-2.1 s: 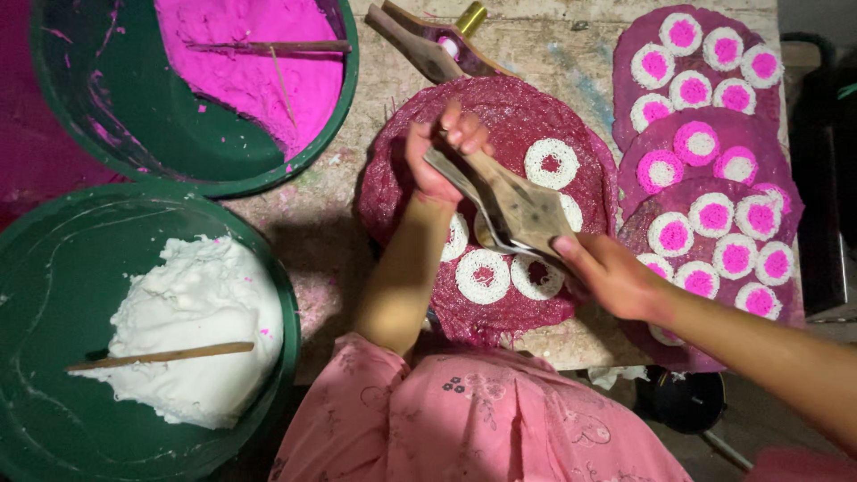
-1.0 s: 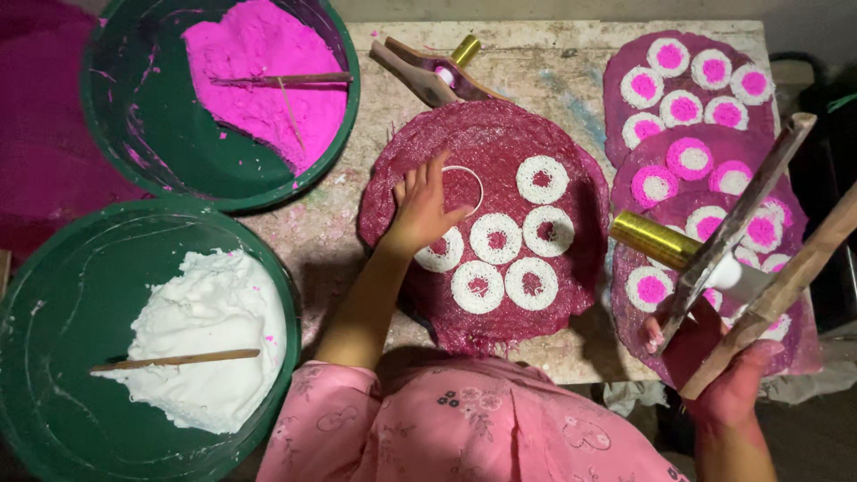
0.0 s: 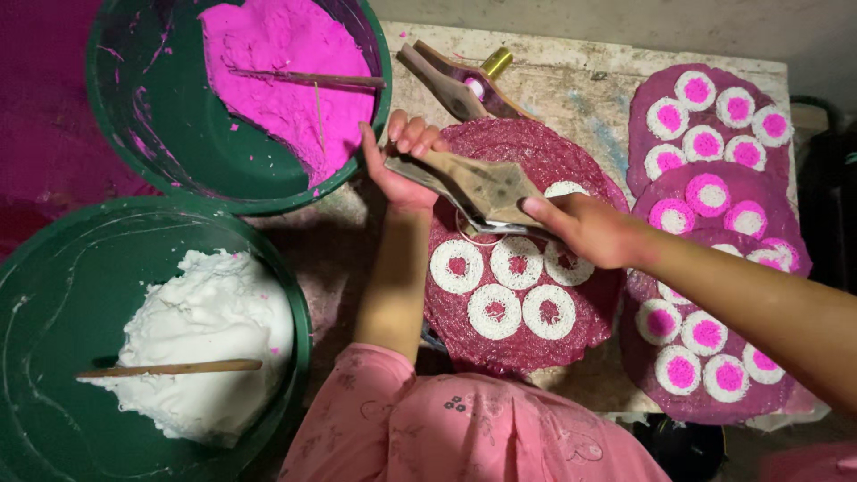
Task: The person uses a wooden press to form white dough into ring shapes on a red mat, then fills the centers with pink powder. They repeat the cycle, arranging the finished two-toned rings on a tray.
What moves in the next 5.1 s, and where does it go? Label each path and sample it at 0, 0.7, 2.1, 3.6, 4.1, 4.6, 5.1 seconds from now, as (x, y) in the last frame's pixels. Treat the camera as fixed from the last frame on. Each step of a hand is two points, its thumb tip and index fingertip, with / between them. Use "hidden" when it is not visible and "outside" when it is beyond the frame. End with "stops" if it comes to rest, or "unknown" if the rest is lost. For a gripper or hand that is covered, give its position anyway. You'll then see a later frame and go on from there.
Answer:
wooden press for white dough: (493, 194) (483, 184) (724, 291) (33, 389) (3, 432) (22, 413) (150, 387)
flat light wooden spatula: (170, 368) (170, 368) (170, 368) (195, 349) (119, 320) (233, 395) hidden
left hand: (361, 125)/(393, 140) (376, 114)/(393, 130) (591, 284)/(653, 196) (83, 413)/(61, 397) (45, 424)/outside (64, 413)/outside (193, 387)/(130, 347)
right hand: (530, 204)/(549, 241) (518, 198)/(536, 213) (730, 376)/(691, 344) (194, 355)/(168, 335) (173, 370)/(147, 355) (248, 406)/(234, 405) (200, 403)/(215, 386)

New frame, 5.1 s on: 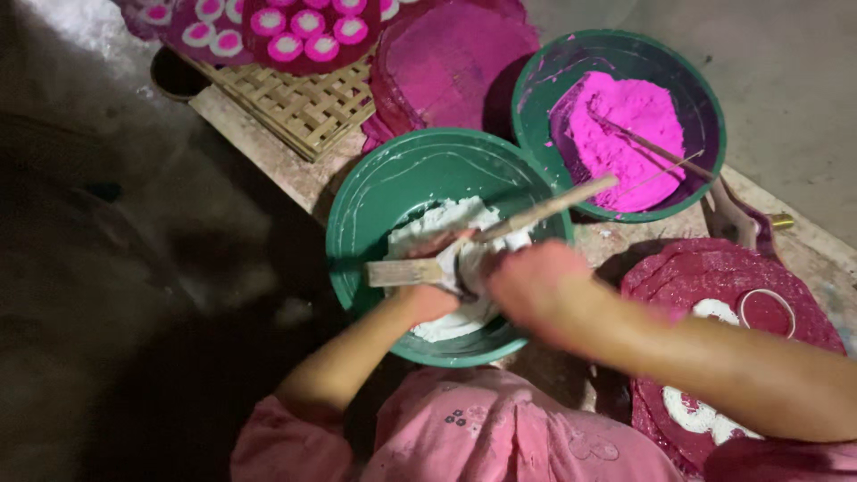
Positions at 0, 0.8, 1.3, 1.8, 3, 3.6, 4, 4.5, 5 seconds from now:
wooden press for white dough: (458, 261) (456, 253) (416, 198) (402, 175) (648, 388) outside outside (772, 410) outside
round red mesh mat: (730, 348) (730, 348) (730, 348) (730, 348) (730, 348) (713, 378) (707, 365) (790, 373) (708, 362)
flat light wooden spatula: hidden hidden (459, 253) (452, 253) (424, 260) stops
left hand: (480, 282)/(472, 227) (470, 276)/(461, 224) (439, 217)/(401, 171) (423, 200)/(376, 151) (613, 418)/(643, 387) (708, 267)/(696, 256) (609, 334)/(598, 303) (714, 297)/(713, 263) (614, 294)/(610, 269)
right hand: (524, 291)/(530, 289) (517, 295)/(527, 295) (491, 285)/(481, 251) (493, 287)/(480, 263) outside/(844, 395) outside outside outside/(739, 450) outside/(808, 449)

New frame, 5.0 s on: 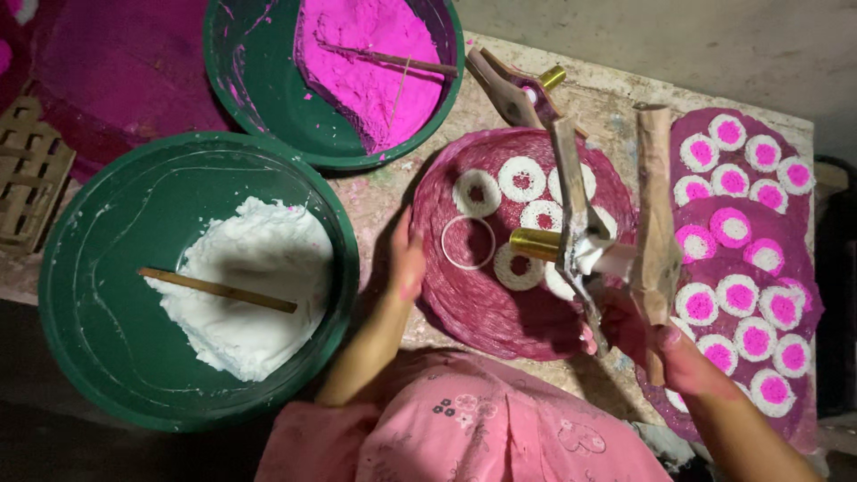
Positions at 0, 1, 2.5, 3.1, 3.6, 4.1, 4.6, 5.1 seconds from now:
wooden press for white dough: (616, 254) (510, 254) (562, 205) (670, 122) (617, 110) stops
wooden press for pink dough: (520, 96) (520, 96) (520, 96) (520, 96) (520, 96) (515, 93) (589, 70) (534, 261)
thin white ring mold: (467, 242) (467, 242) (481, 229) (518, 283) (406, 318) (405, 322) hidden hidden
left hand: (422, 224)/(412, 200) (408, 189)/(421, 176) (455, 194)/(458, 174) (513, 299)/(477, 253) (419, 326)/(371, 305) (404, 313)/(367, 296) (447, 319)/(429, 287) (412, 179)/(478, 175)
right hand: (668, 331)/(599, 289) (559, 263)/(555, 314) (609, 246)/(595, 256) (670, 158)/(701, 158) (615, 137)/(665, 128) (523, 119)/(554, 86) (622, 135)/(636, 94) (589, 292)/(568, 327)

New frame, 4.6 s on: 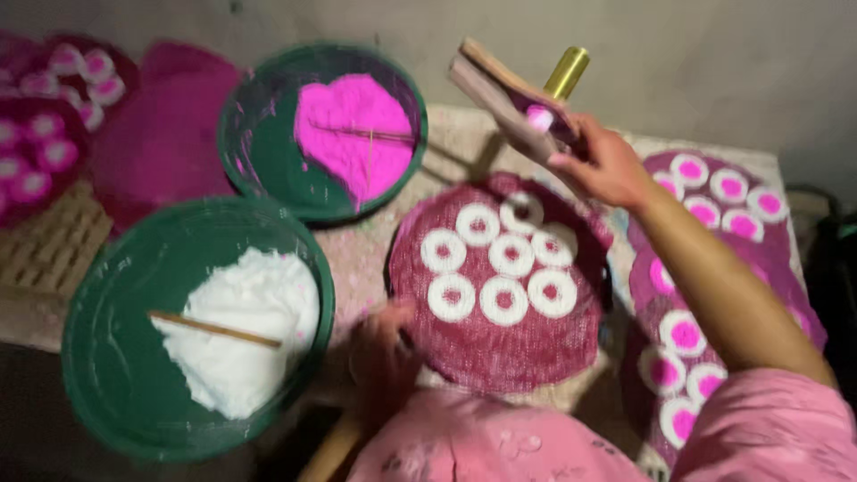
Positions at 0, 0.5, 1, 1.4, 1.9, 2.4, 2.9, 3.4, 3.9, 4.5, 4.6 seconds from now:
wooden press for pink dough: (529, 118) (495, 289) (476, 267) (469, 267) (540, 280) (534, 271) (539, 231) (522, 212) (499, 199) (468, 218) (464, 219)
left hand: (405, 343)/(386, 312) (354, 210)/(410, 203) (356, 202)/(383, 216) (353, 200)/(382, 213) (438, 201)/(453, 218) (432, 188)/(460, 207) (450, 146)/(470, 167) (455, 129)/(467, 141) (439, 123)/(442, 143) (399, 148)/(404, 168) (392, 151)/(399, 171)
right hand: (547, 164)/(560, 131) (542, 312)/(530, 350) (492, 284)/(507, 304) (488, 282)/(496, 293) (563, 298)/(568, 317) (558, 288)/(560, 311) (558, 244)/(563, 254) (548, 224)/(538, 253) (517, 202)/(527, 231) (492, 224)/(500, 250) (485, 225)/(499, 247)

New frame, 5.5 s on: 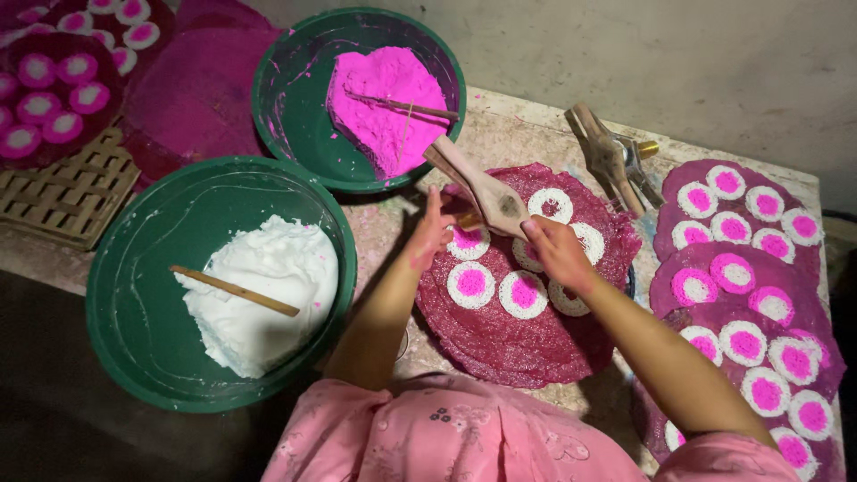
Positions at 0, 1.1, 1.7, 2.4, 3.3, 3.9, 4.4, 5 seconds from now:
wooden press for pink dough: (498, 205) (379, 464) (218, 272) (196, 53) (193, 45) (247, 111) (286, 143) (274, 73)
dark pink-stained wooden spatula: (402, 106) (402, 106) (402, 106) (372, 88) (321, 115) (383, 144) (348, 154) (384, 115)
left hand: (434, 183)/(445, 193) outside/(376, 447) (142, 275)/(202, 266) (221, 63)/(229, 68) (221, 53)/(225, 52) (273, 123)/(268, 89) (292, 170)/(297, 155) (304, 90)/(252, 37)
right hand: (524, 219)/(525, 242) outside/(425, 405) (351, 237)/(350, 210) (364, 65)/(365, 48) (288, 131)/(291, 124) (361, 131)/(346, 136) (348, 153)/(311, 118) (362, 132)/(350, 105)

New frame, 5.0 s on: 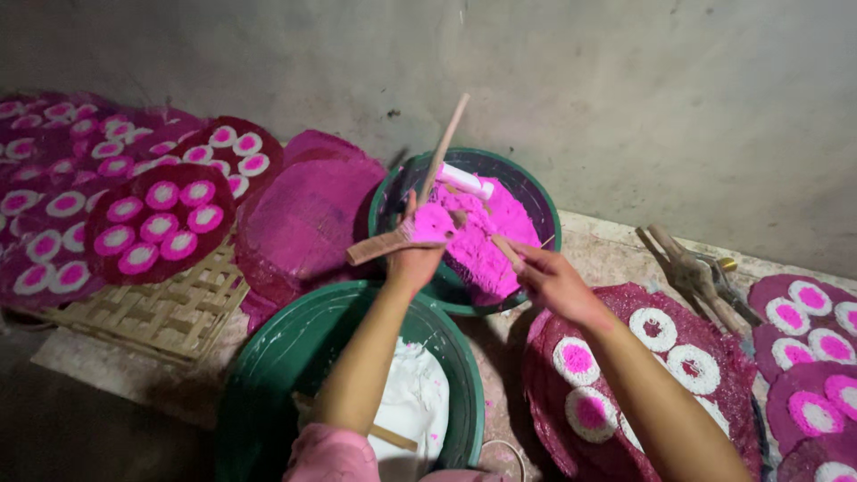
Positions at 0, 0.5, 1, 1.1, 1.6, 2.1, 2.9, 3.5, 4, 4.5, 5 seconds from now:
wooden press for pink dough: (426, 218) (431, 245) (447, 277) (448, 295) (446, 281) (421, 273) (429, 272) (429, 241) (426, 220) (325, 250) (537, 468)
dark pink-stained wooden spatula: (498, 244) (510, 259) (504, 266) (502, 268) (495, 277) (480, 267) (478, 268) (460, 231) (478, 240) (468, 259) (488, 323)
left hand: (452, 233)/(410, 190) (448, 257)/(430, 215) (470, 297)/(462, 254) (474, 329)/(474, 288) (462, 304)/(458, 269) (443, 275)/(440, 268) (454, 276)/(450, 243) (445, 250)/(436, 231) (444, 229)/(435, 201) (351, 277)/(350, 282) outside/(522, 452)
right hand: (512, 272)/(495, 246) (532, 259)/(525, 260) (503, 285)/(501, 284) (488, 318)/(480, 299) (537, 270)/(519, 262) (557, 276)/(531, 263) (518, 273)/(512, 271) (487, 268)/(473, 236) (489, 263)/(482, 241) (475, 310)/(463, 282) (663, 479)/(594, 348)

